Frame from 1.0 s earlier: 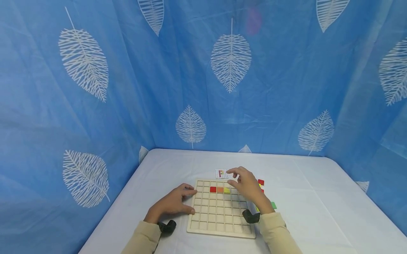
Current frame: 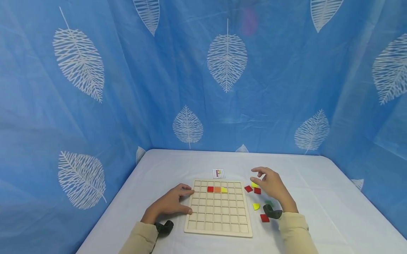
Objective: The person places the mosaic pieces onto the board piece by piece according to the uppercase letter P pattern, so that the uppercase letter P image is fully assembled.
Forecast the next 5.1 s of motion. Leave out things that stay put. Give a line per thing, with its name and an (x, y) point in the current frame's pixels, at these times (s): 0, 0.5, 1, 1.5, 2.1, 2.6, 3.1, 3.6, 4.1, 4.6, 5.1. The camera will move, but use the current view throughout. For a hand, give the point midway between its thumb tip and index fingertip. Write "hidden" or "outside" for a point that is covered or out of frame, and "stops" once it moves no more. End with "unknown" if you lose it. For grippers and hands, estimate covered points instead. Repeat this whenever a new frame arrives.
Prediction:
right hand: (253, 176) (260, 178) (259, 185) (258, 189) (259, 192) (260, 192) (260, 193) (259, 193) (259, 193) (259, 192) (257, 188)

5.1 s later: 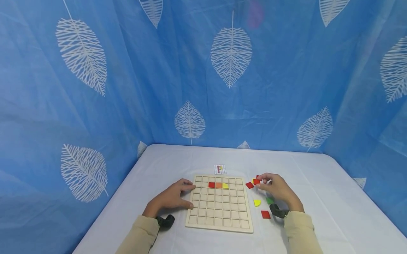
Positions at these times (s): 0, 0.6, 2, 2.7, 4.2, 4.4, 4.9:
red square tile: (256, 181) (255, 174) (228, 170) (216, 176) (211, 187) stops
right hand: (258, 185) (257, 177) (229, 172) (216, 178) (211, 189) stops

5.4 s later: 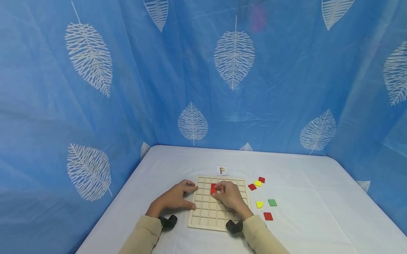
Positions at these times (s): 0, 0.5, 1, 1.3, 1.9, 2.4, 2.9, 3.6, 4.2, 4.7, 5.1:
right hand: (215, 193) (214, 193) (214, 193) (214, 193) (214, 192) (213, 192) (213, 186) (238, 165) (259, 159) (264, 167) (265, 173)

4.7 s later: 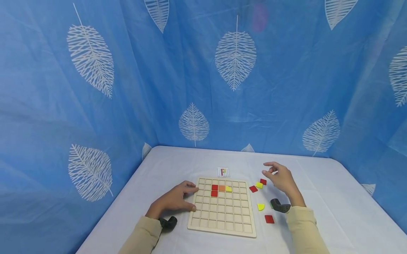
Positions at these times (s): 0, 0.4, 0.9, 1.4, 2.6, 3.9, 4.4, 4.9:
red square tile: (263, 182) (263, 182) (263, 182) (263, 181) (263, 181) (264, 177) (264, 171) (264, 164)
right hand: (265, 169) (267, 174) (268, 179) (268, 182) (267, 184) (269, 180) (268, 174) (268, 166)

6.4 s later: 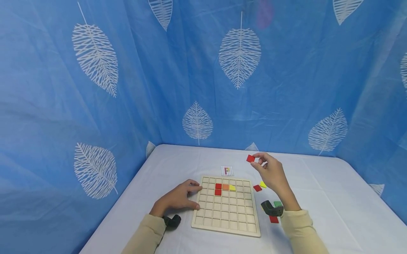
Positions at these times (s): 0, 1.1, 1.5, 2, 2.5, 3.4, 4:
red square tile: (251, 159) (234, 165) (227, 172) (222, 184) (218, 192) (217, 197) (217, 198)
right hand: (255, 160) (237, 168) (229, 175) (224, 186) (222, 194) (220, 200) (220, 201)

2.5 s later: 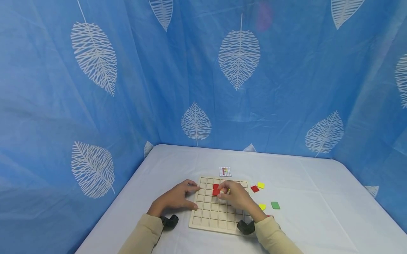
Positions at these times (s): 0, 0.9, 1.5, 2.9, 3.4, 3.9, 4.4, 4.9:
right hand: (219, 194) (218, 200) (218, 201) (217, 202) (217, 202) (219, 202) (218, 201) (221, 195)

